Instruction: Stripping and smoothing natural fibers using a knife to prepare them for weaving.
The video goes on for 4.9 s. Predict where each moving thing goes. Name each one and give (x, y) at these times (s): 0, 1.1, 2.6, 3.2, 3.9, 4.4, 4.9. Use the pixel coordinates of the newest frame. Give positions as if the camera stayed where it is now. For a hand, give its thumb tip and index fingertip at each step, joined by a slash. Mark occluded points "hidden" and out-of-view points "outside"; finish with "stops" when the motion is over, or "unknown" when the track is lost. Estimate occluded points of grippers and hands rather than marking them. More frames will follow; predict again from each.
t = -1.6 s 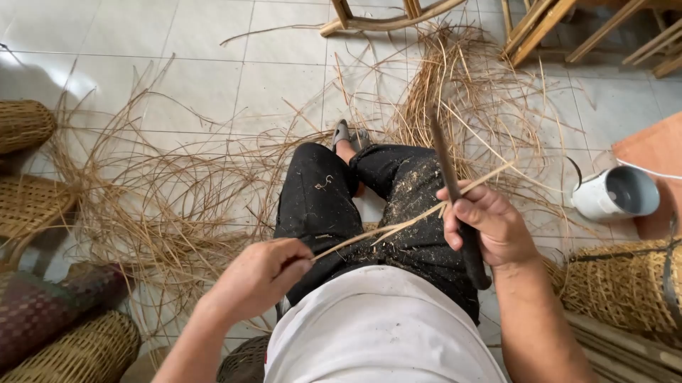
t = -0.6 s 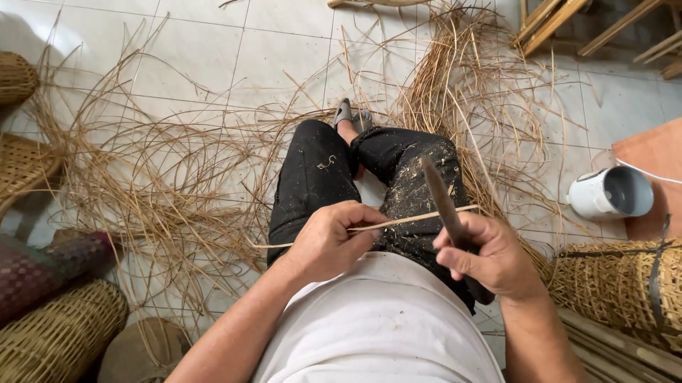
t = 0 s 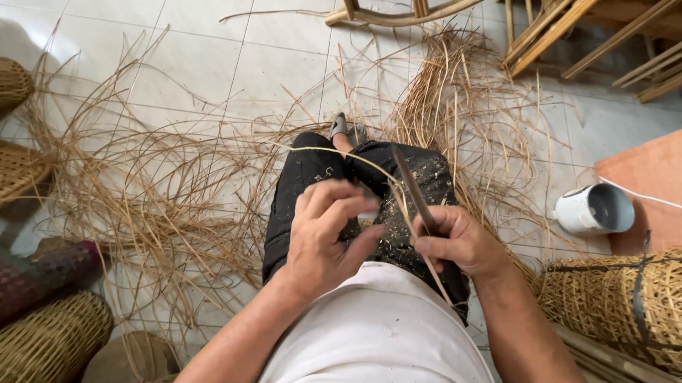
black-handled knife: (426, 218) (449, 243) (390, 253) (506, 175) (497, 157) (519, 159) (442, 210)
long pale rattan strip: (392, 186) (405, 155) (429, 215) (448, 206) (441, 206) (430, 202) (411, 223)
left hand: (386, 228)/(378, 202) (374, 201)/(376, 207) (373, 249)/(380, 252) (370, 259)/(379, 263) (373, 259)/(379, 282) (377, 241)/(380, 246) (391, 240)/(400, 234)
right hand: (415, 247)/(418, 244) (462, 202)/(439, 190) (415, 258)/(409, 219) (467, 202)/(467, 184) (465, 193)/(464, 191) (491, 185)/(469, 160) (412, 228)/(410, 222)

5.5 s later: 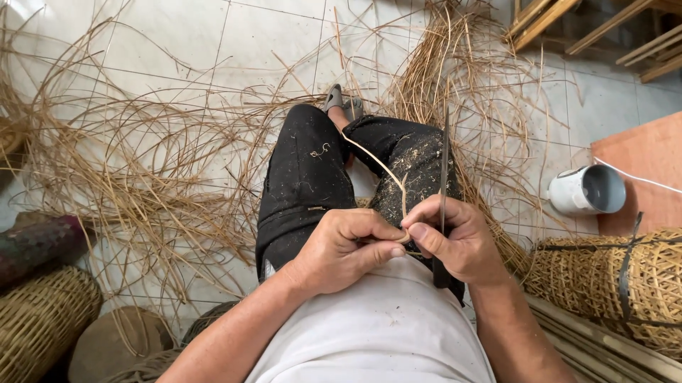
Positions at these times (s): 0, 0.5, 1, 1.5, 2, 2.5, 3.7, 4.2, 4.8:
black-handled knife: (443, 197) (432, 210) (417, 233) (431, 222) (397, 230) (421, 221) (384, 245) (380, 250) (393, 234)
long pale rattan strip: (404, 207) (406, 210) (392, 198) (437, 196) (415, 200) (389, 200) (366, 188) (371, 190) (378, 203)
left hand: (400, 252)/(404, 243) (398, 246)/(407, 241) (398, 250)/(413, 248) (398, 240)/(405, 238) (399, 246)/(417, 241) (410, 269)/(411, 262) (393, 261)/(402, 255) (392, 269)/(396, 270) (388, 274)/(384, 279)
right hand: (412, 229)/(407, 229) (415, 240)/(407, 237) (411, 246)/(414, 254) (421, 245)/(415, 231) (425, 241)/(430, 254) (413, 249)/(416, 254) (416, 257)/(421, 263) (405, 262)/(420, 268) (419, 258)/(431, 267)

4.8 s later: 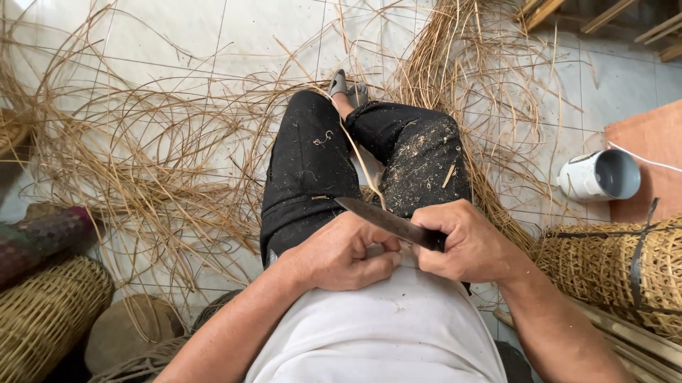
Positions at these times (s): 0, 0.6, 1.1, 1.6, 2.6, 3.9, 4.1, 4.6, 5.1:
black-handled knife: (394, 224) (428, 231) (442, 195) (479, 184) (444, 199) (493, 167) (507, 169) (510, 183) (554, 184)
long pale rattan strip: (378, 194) (410, 190) (405, 220) (406, 227) (412, 215) (420, 223) (430, 216) (416, 214) (398, 228)
left hand: (388, 265)/(384, 270) (407, 269)/(395, 263) (388, 245)/(379, 252) (385, 242)/(371, 247) (382, 233)/(369, 240) (391, 244)/(381, 252) (387, 241)/(373, 252) (361, 236)/(349, 242) (360, 243)/(347, 250)
right hand: (421, 249)/(433, 258) (419, 262)/(420, 266) (437, 241)/(430, 241) (475, 238)/(469, 238) (420, 216)/(427, 235) (485, 171)/(481, 190) (508, 164)/(501, 182) (526, 158)/(517, 175) (580, 148)/(576, 160)

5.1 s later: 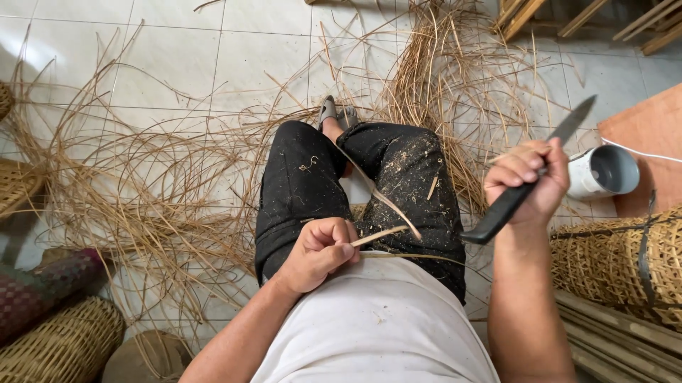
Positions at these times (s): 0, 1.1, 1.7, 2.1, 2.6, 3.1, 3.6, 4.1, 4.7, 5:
black-handled knife: (533, 176) (449, 155) (431, 191) (412, 188) (403, 186) (447, 168) (387, 196) (496, 162) (427, 247) (443, 218)
long pale rattan strip: (386, 232) (405, 201) (351, 182) (316, 212) (364, 214) (359, 201) (359, 243) (382, 193) (384, 193) (406, 192)
left hand: (351, 250)/(338, 258) (383, 254)/(376, 256) (371, 221)/(362, 216) (344, 214)/(346, 214) (326, 248)/(324, 199) (312, 206)/(290, 202) (312, 253)/(321, 228) (343, 230)/(349, 229) (357, 218)/(361, 212) (355, 247)/(354, 244)
right hand: (553, 138)/(549, 150) (417, 179)/(410, 162) (402, 224)/(391, 189) (403, 215)/(403, 223) (405, 213)/(418, 226) (441, 203)/(441, 201) (405, 216)/(420, 227) (478, 149)/(475, 152) (419, 248)/(383, 208) (439, 205)/(414, 170)

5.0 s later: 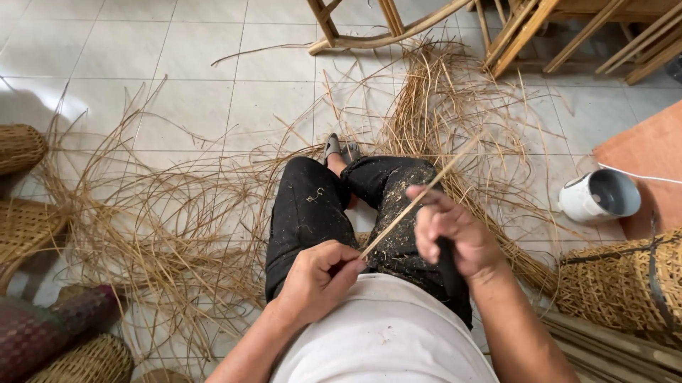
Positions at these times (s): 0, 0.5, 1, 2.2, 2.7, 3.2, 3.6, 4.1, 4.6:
black-handled knife: (441, 236) (427, 245) (465, 192) (434, 243) (381, 249) (460, 245) (423, 244) (430, 221) (483, 185)
long pale rattan strip: (405, 213) (393, 225) (396, 217) (404, 202) (408, 205) (360, 213) (400, 208) (356, 215) (365, 201)
left hand: (359, 267)/(359, 265) (356, 268)/(359, 266) (319, 274)/(318, 276) (366, 244)/(375, 236) (367, 249)/(374, 251) (308, 270)/(315, 263) (325, 284)/(331, 273) (194, 317)/(198, 312) (222, 289)/(224, 292)
right hand: (436, 224)/(410, 192) (417, 245)/(390, 216) (474, 203)/(443, 173) (422, 226)/(397, 196) (396, 265)/(370, 229) (442, 238)/(417, 220) (413, 236)/(389, 205) (424, 204)/(405, 174) (480, 163)/(470, 127)

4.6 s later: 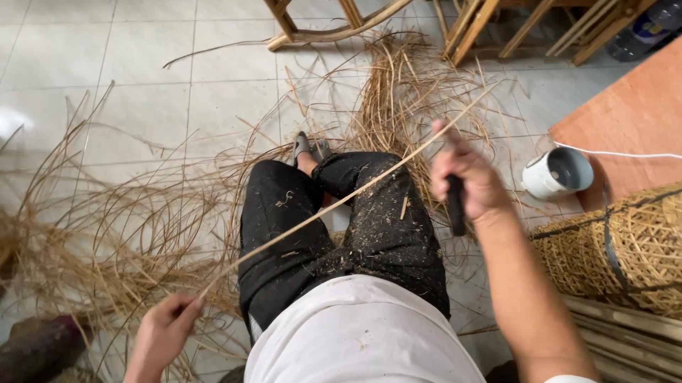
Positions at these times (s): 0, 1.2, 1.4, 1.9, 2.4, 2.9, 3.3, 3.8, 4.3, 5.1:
black-handled knife: (454, 179) (418, 228) (361, 252) (362, 253) (381, 256) (391, 247) (418, 223) (348, 221) (382, 227) (366, 241)
long pale rattan strip: (341, 202) (350, 215) (359, 222) (360, 223) (366, 224) (354, 232) (377, 205) (352, 201) (357, 206) (374, 179)
left hand: (198, 305)/(201, 308) (326, 251)/(330, 247) (339, 248)/(343, 246) (340, 245)/(341, 247) (343, 250)/(345, 251) (347, 245)/(351, 240) (327, 257)/(333, 255) (327, 221)/(337, 211) (325, 250)/(333, 244) (340, 231)/(339, 225)
right hand: (450, 158)/(438, 122) (405, 209)/(384, 187) (369, 261)/(341, 232) (368, 260)/(340, 233) (376, 254)/(354, 225) (387, 236)/(362, 219) (410, 208)/(387, 177) (357, 232)/(333, 197) (382, 230)/(356, 190) (371, 247)/(345, 219)

